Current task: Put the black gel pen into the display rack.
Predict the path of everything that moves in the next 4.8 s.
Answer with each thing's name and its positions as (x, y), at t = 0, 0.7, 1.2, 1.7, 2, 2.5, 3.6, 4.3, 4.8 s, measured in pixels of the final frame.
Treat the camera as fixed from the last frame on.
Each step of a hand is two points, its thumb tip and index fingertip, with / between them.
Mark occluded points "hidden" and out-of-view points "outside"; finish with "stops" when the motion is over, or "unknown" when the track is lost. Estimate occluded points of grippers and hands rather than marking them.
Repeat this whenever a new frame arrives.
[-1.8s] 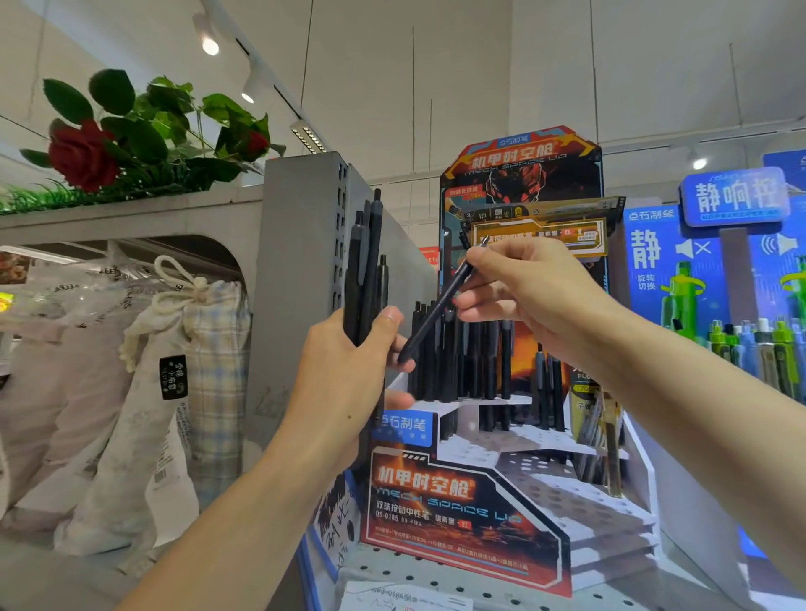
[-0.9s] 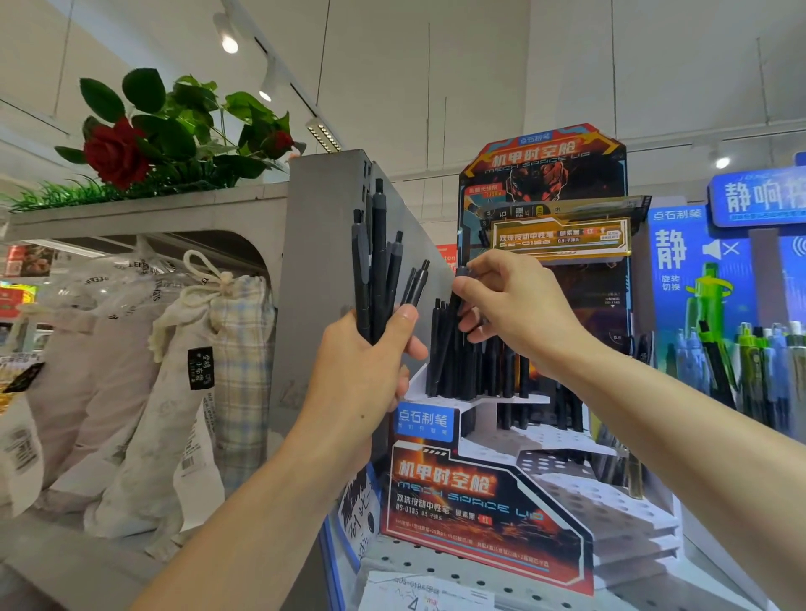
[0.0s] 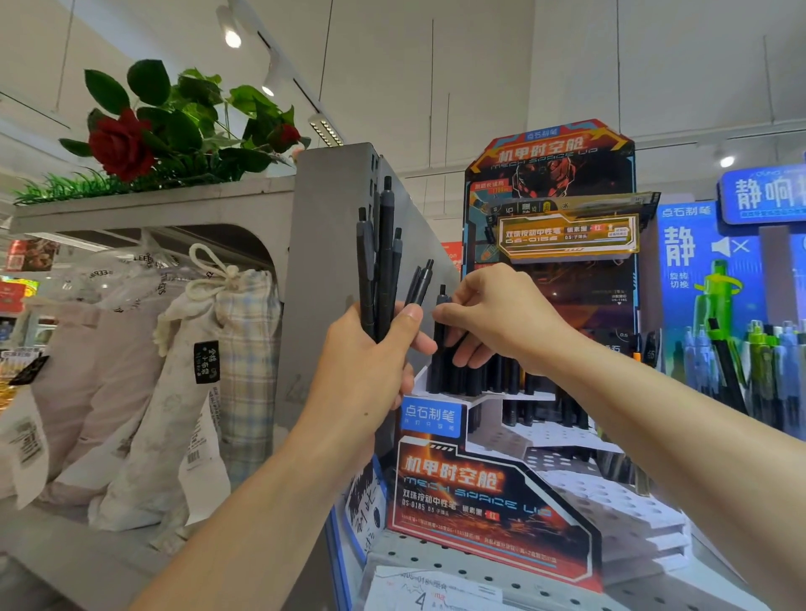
black gel pen: (419, 297) (434, 303) (469, 302) (472, 320) (468, 323) (452, 338) (451, 345) hidden hidden
black gel pen: hidden hidden (414, 291) (411, 289) (421, 299) (415, 311) (424, 315) (477, 304) (484, 323)
bunch of black gel pens: (380, 282) (391, 286) (384, 285) (373, 280) (371, 283) (370, 292) (370, 299) (386, 308) (395, 323)
left hand: (411, 303)/(414, 310) (424, 303)/(440, 337) (424, 306)/(443, 323) (411, 301)/(425, 323) (413, 306)/(433, 324) (411, 323)/(417, 326) (412, 325)/(414, 333) (434, 335)/(441, 353) (442, 336)/(409, 358)
right hand: (435, 308)/(450, 321) (439, 297)/(433, 306) (492, 238)/(490, 253) (472, 274)/(487, 276) (462, 278)/(483, 275) (445, 301)/(460, 314) (442, 308)/(467, 333) (501, 260)/(493, 274) (493, 283)/(490, 283)

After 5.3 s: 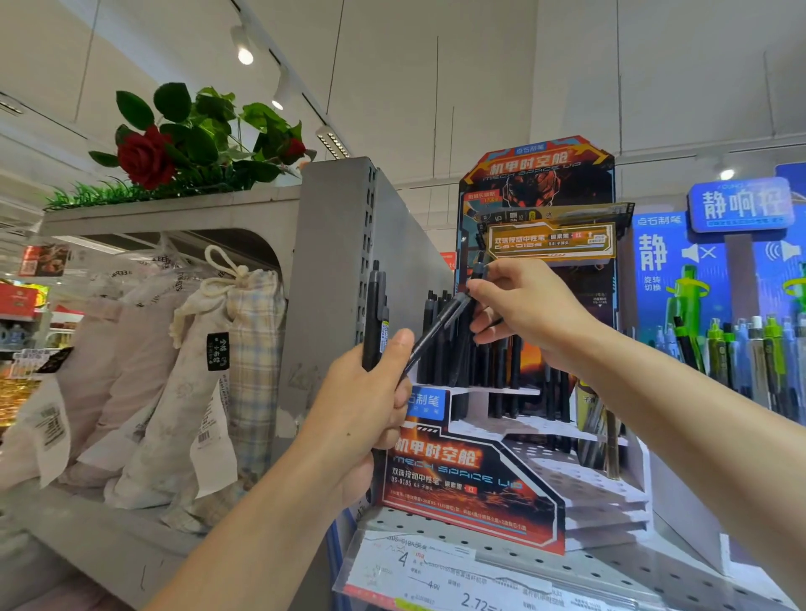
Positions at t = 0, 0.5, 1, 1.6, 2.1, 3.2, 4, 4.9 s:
black gel pen: (465, 321) (455, 337) (454, 337) (457, 339) hidden hidden hidden hidden
black gel pen: (432, 334) (419, 327) (424, 322) (425, 321) (422, 326) (439, 315) (426, 340) hidden
black gel pen: hidden hidden hidden hidden hidden (362, 322) (375, 335) (431, 305)
black gel pen: hidden hidden hidden hidden hidden (341, 325) (341, 325) (371, 328)
left hand: (411, 328)/(406, 368) (403, 330)/(414, 357) (409, 334)/(417, 345) (408, 333)/(417, 344) (403, 335)/(428, 356) (369, 324)/(387, 357) (372, 342)/(389, 343) (398, 330)/(416, 348)
right hand: (470, 284)/(466, 285) (453, 316)/(466, 328) (453, 316)/(463, 326) (454, 321)/(466, 337) (435, 293)/(419, 298) (440, 288)/(442, 264) (420, 309)/(433, 339) (444, 268)/(433, 281)

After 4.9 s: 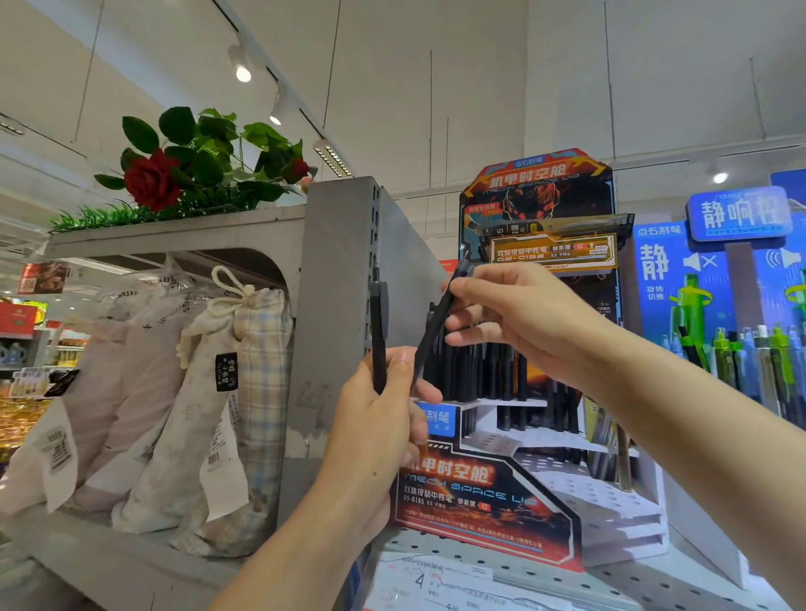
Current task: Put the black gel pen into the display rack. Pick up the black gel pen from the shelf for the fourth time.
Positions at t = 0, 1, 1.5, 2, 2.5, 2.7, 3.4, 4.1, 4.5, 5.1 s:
black gel pen: (437, 321) (446, 344) (445, 355) hidden hidden hidden hidden hidden hidden hidden
black gel pen: (379, 346) (382, 337) (392, 339) (422, 344) (470, 329) (472, 334) (461, 355) (462, 359) (462, 360) hidden
left hand: (406, 348)/(424, 365) (386, 347)/(406, 360) (396, 353)/(413, 362) (415, 363)/(431, 373) (493, 475)/(497, 477) (533, 551)/(536, 542) (547, 596)/(557, 559) (545, 597)/(554, 565) (545, 578)/(550, 557) outside
right hand: (449, 285)/(438, 298) (447, 321)/(452, 320) (441, 334)/(451, 351) (425, 315)/(421, 331) (476, 283)/(482, 303) (475, 292)/(488, 311) (455, 324)/(467, 341) (454, 340)/(472, 360) (454, 340)/(472, 362) outside

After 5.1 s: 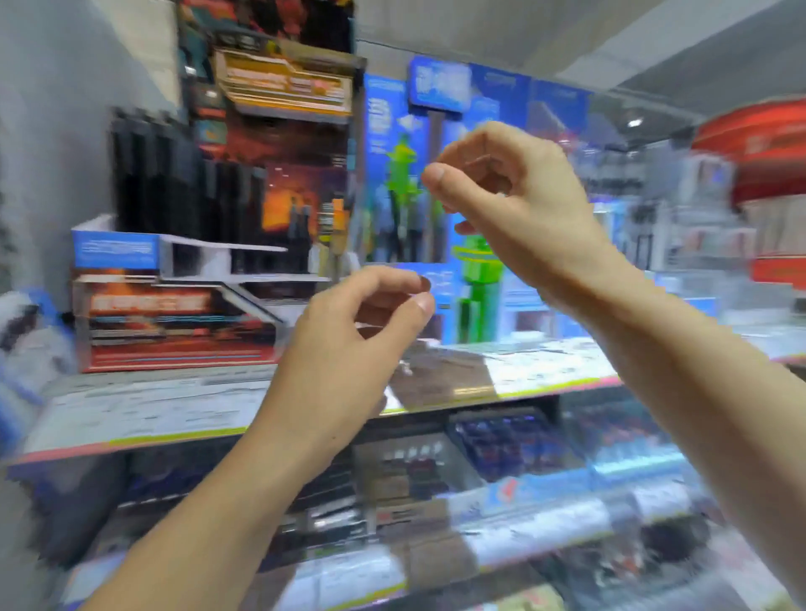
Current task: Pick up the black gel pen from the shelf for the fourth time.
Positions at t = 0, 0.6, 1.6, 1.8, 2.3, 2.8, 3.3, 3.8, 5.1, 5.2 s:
left hand: (443, 298)/(448, 294) outside outside outside outside/(785, 356) outside/(805, 351) outside/(805, 355) outside (802, 333)/(771, 325) outside/(779, 323)
right hand: (444, 174)/(452, 181) outside outside outside outside outside outside outside outside outside

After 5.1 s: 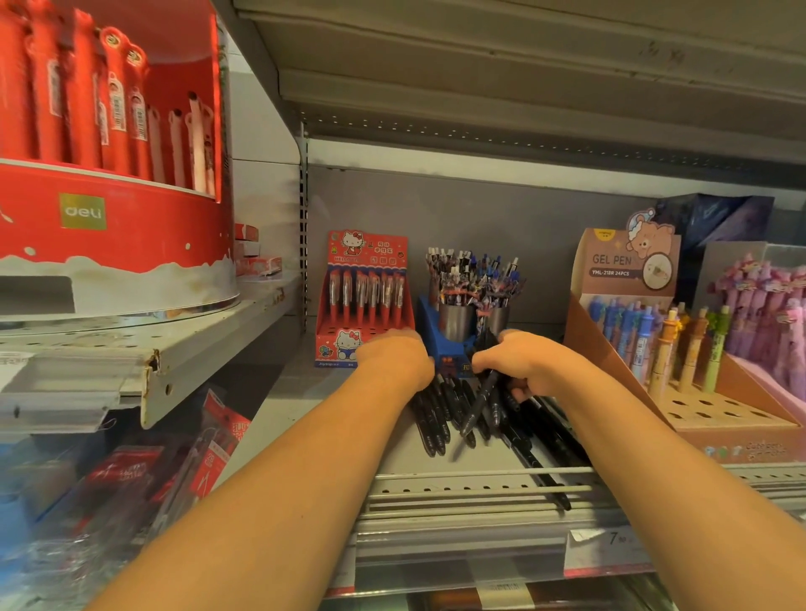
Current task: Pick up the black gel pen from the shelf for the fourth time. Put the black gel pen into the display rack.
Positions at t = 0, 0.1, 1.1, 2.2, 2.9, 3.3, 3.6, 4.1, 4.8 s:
bunch of black gel pens: (479, 393) (474, 393) (453, 361) (441, 323) (425, 319) (428, 319) (430, 318) (456, 312) hidden
black gel pen: hidden hidden hidden hidden (520, 444) (521, 445) (514, 421) (519, 355) (248, 163)
left hand: (428, 361)/(402, 341) (443, 338)/(413, 337) (437, 277)/(440, 295) (432, 279)/(437, 288) (433, 279)/(415, 282) (442, 286)/(424, 286) (445, 288)/(412, 280) (467, 280)/(455, 285) (98, 45)/(30, 60)
right hand: (477, 372)/(491, 360) (469, 360)/(480, 351) (420, 311)/(431, 269) (421, 256)/(431, 242) (459, 332)/(476, 357) (501, 444)/(547, 456) (495, 406)/(531, 433) (522, 340)/(525, 361) (215, 154)/(260, 211)

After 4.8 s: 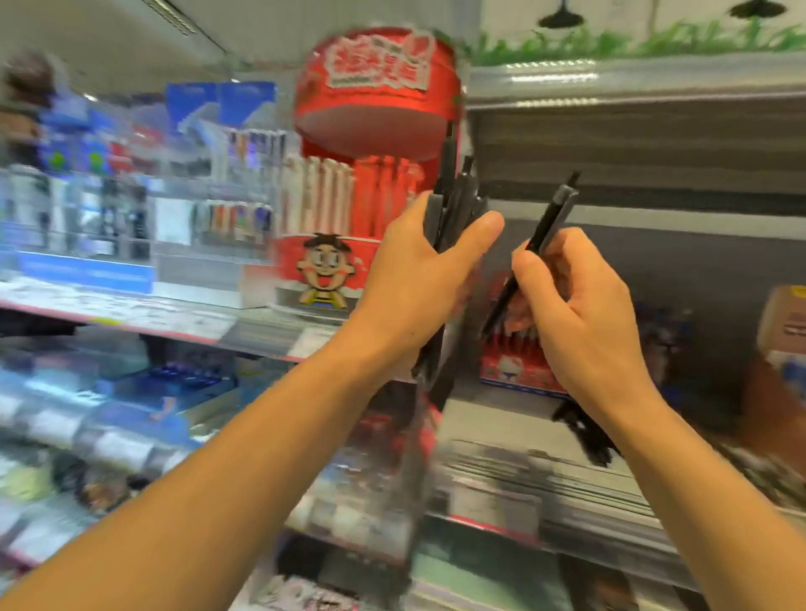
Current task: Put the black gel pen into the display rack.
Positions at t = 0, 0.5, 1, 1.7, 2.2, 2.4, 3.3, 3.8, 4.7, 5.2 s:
bunch of black gel pens: (443, 258) outside outside outside outside outside outside outside outside outside
black gel pen: (531, 254) outside outside outside outside outside outside outside outside hidden
left hand: (497, 218)/(483, 229) outside outside outside outside outside outside outside outside outside
right hand: (520, 252)/(528, 277) outside outside outside outside outside outside outside outside outside

